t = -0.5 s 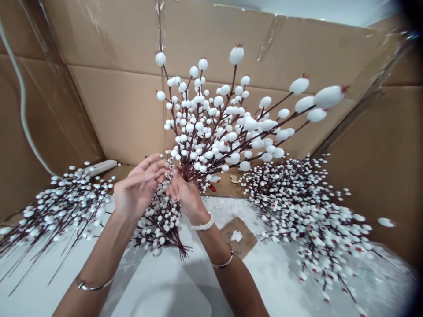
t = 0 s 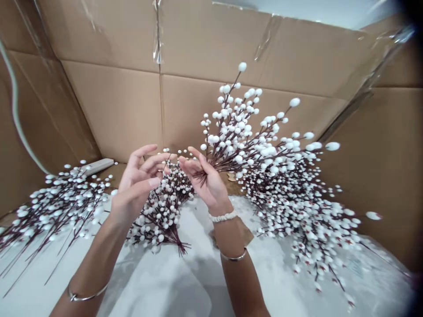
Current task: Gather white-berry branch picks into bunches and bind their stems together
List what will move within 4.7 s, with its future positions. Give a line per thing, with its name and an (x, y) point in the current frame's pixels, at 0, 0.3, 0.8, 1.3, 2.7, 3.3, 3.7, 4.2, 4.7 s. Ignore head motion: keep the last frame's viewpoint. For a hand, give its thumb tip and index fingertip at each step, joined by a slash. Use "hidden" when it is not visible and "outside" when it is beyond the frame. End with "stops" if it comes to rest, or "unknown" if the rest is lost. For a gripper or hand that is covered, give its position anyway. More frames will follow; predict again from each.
bunch of white-berry branches: (243, 141) (239, 143) (226, 144) (224, 144) (239, 146) (247, 157) (246, 156) (252, 157) (266, 161)
left hand: (161, 179)/(156, 150) (190, 189)/(177, 156) (195, 195)/(185, 162) (197, 195)/(185, 164) (190, 191)/(177, 153) (183, 184)/(174, 148) (183, 186)/(173, 147) (190, 198)/(174, 145) (201, 204)/(195, 159)
right hand: (197, 155)/(190, 151) (200, 156)/(192, 147) (193, 159)/(182, 153) (190, 160)/(179, 155) (196, 158)/(187, 153) (195, 161)/(193, 143) (193, 160)/(189, 144) (195, 159)/(188, 146) (206, 156)/(204, 143)

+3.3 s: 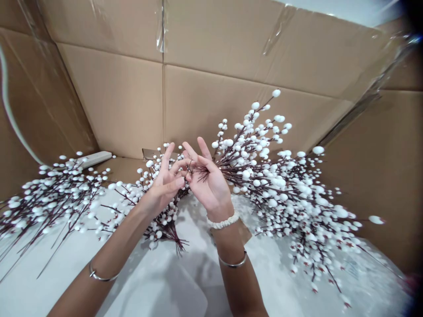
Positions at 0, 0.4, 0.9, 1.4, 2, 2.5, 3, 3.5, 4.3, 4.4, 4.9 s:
bunch of white-berry branches: (252, 154) (252, 154) (258, 155) (272, 160) (271, 163) (274, 161) (272, 161) (290, 163) (265, 161) (268, 161) (278, 162)
left hand: (186, 180)/(176, 142) (186, 182)/(175, 141) (192, 194)/(176, 139) (203, 201)/(200, 154) (192, 182)/(191, 159) (196, 197)/(216, 186) (211, 210)/(231, 194) (204, 211)/(208, 218) (202, 205)/(201, 219) (203, 207)/(201, 220) (203, 211)/(189, 208)
right hand: (197, 157)/(196, 138) (195, 155)/(192, 138) (197, 155)/(190, 141) (209, 152)/(207, 138) (205, 151)/(199, 138) (215, 151)/(206, 135) (229, 147)/(211, 132) (230, 149)/(216, 131) (226, 148)/(210, 132) (228, 148)/(212, 131) (227, 146)/(221, 127)

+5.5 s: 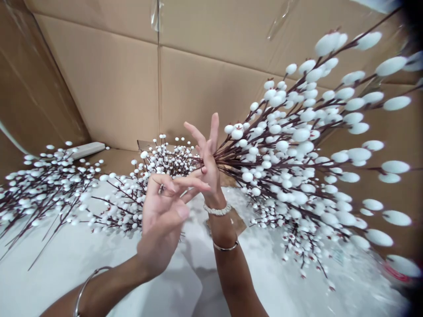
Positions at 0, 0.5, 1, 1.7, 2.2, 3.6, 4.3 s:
bunch of white-berry branches: (294, 154) (254, 135) (217, 114) (205, 114) (203, 119) (219, 133) (221, 132)
left hand: (190, 205)/(174, 197) (116, 147)/(116, 150) (165, 173)/(151, 164) (168, 161)/(165, 157) (173, 167)/(178, 167) (180, 160)/(172, 165) (178, 166)/(179, 164)
right hand: (208, 137)/(214, 116) (176, 147)/(162, 136) (161, 159)/(152, 166) (169, 149)/(161, 173) (170, 150)/(163, 174) (177, 150)/(160, 147) (173, 157)/(158, 150)

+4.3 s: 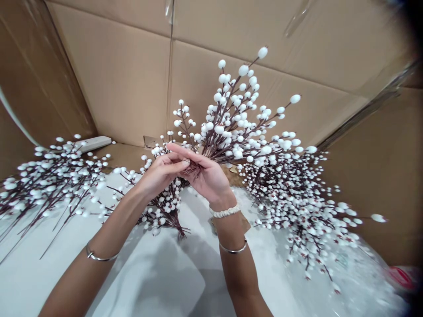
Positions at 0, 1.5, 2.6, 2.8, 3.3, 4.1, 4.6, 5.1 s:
bunch of white-berry branches: (237, 130) (246, 132) (243, 130) (243, 129) (244, 128) (243, 129) (260, 132) (254, 131)
left hand: (191, 163)/(190, 161) (186, 156)/(186, 158) (192, 173)/(188, 165) (191, 174)/(184, 169) (192, 170)/(191, 157) (192, 165)/(190, 159) (195, 163)/(193, 164) (193, 157)/(191, 159)
right hand: (186, 154)/(172, 147) (190, 159)/(177, 143) (192, 162)/(178, 142) (191, 162)/(175, 143) (191, 162)/(178, 149) (188, 157)/(178, 145) (190, 148)/(174, 140) (192, 145)/(180, 150)

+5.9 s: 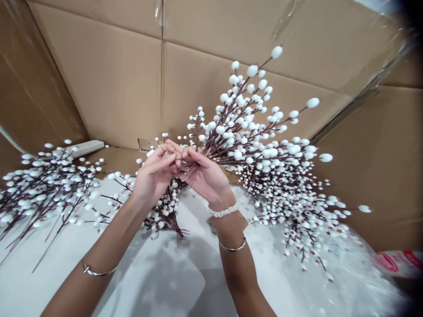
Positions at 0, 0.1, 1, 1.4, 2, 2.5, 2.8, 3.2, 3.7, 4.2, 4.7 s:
bunch of white-berry branches: (241, 132) (246, 134) (227, 141) (228, 142) (229, 150) (231, 158) (238, 160) (246, 164) (258, 166) (255, 163) (264, 167)
left hand: (179, 157)/(176, 156) (178, 158)/(173, 154) (164, 159)/(159, 153) (169, 158)/(159, 156) (178, 159)/(168, 158) (178, 157)/(164, 159) (178, 155)/(158, 157) (178, 151)/(150, 160) (177, 153)/(153, 152) (174, 151)/(161, 154) (170, 149)/(155, 151)
right hand: (187, 151)/(187, 158) (186, 151)/(180, 152) (181, 161)/(170, 139) (181, 162)/(170, 137) (183, 155)/(172, 135) (185, 148)/(168, 137) (187, 146)/(166, 139) (187, 146)/(167, 139) (190, 145)/(170, 139) stops

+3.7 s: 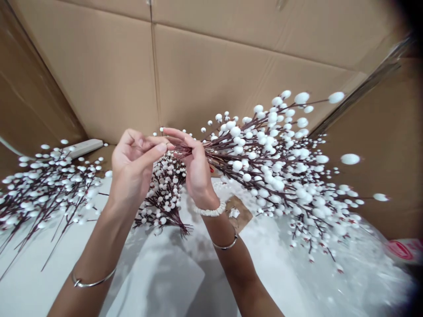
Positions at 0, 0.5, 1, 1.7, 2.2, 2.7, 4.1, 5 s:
bunch of white-berry branches: (261, 157) (258, 153) (268, 157) (291, 164) (280, 153) (269, 150) (279, 147) (311, 164)
left hand: (171, 147)/(145, 148) (167, 145)/(154, 149) (161, 143)/(146, 146) (170, 156)/(126, 138) (179, 161)/(140, 147) (188, 164)/(157, 147) (184, 165)/(153, 147) (205, 173)/(175, 182)
right hand: (186, 137)/(164, 133) (189, 137)/(165, 135) (187, 137)/(163, 134) (180, 140)/(160, 142) (192, 134)/(169, 133) (200, 133)/(179, 138) (187, 135)/(166, 143) (214, 132)/(193, 128)

